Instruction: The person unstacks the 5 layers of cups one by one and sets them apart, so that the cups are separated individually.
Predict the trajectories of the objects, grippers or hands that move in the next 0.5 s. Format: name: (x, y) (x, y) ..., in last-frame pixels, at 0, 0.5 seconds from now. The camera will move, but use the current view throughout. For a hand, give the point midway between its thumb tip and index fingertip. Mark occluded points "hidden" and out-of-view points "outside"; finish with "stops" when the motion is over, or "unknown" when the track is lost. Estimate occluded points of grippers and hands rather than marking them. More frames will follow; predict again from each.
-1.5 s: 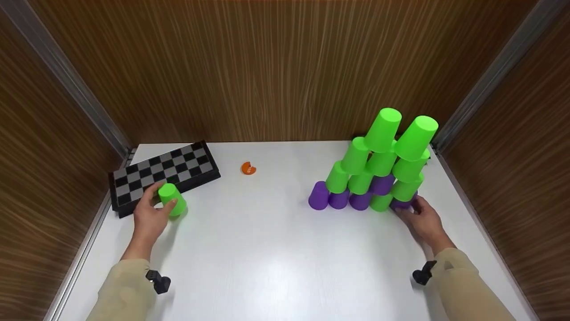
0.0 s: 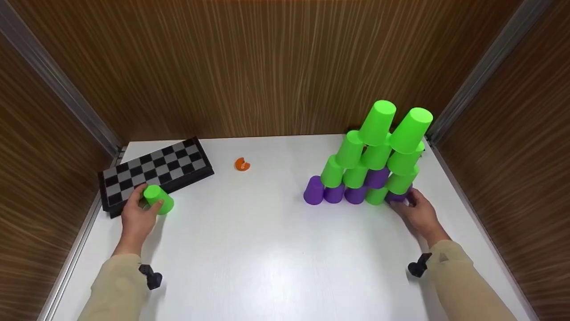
left hand: (158, 190) (154, 163)

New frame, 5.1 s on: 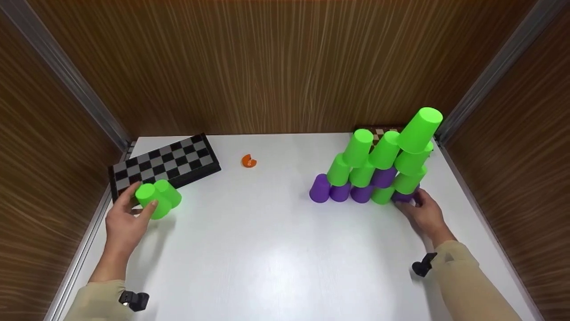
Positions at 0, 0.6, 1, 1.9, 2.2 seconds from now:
green plastic cup: (152, 201) (155, 215) stops
left hand: (153, 190) (154, 205) (157, 206) (154, 204) (148, 190)

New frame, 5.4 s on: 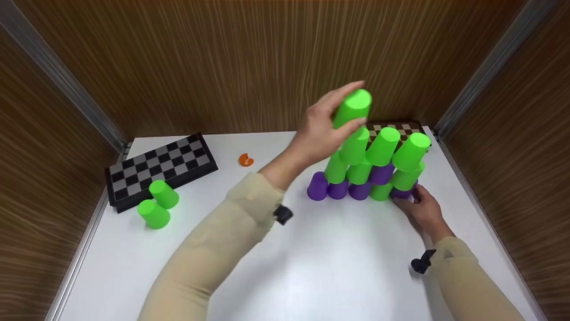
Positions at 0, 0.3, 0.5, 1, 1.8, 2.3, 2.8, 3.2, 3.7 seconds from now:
green plastic cup: (353, 110) (284, 131) (232, 153) (173, 199) (140, 239) (141, 238) (141, 234) (148, 236) (148, 236)
left hand: (368, 99) (295, 118) (242, 139) (178, 187) (142, 228) (142, 229) (142, 225) (132, 216) (181, 166)

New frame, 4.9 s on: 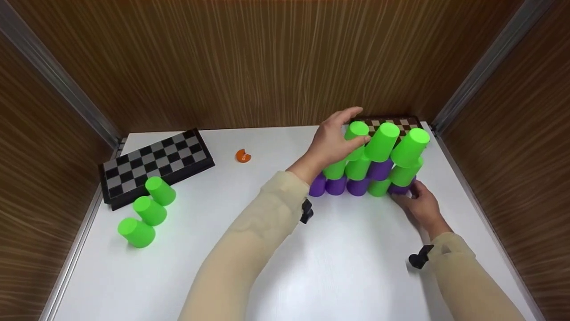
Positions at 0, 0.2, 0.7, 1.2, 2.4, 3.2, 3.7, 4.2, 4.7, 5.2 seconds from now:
green plastic cup: (355, 139) (356, 138) (354, 137) (307, 128) (197, 175) (193, 180) (188, 181) stops
left hand: (369, 122) (371, 124) (367, 128) (319, 115) (200, 162) (196, 170) (191, 170) (186, 164) (228, 130) (342, 103)

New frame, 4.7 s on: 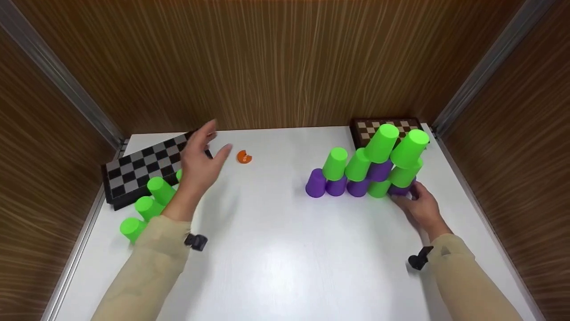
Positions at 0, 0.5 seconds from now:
left hand: (229, 131) (342, 104)

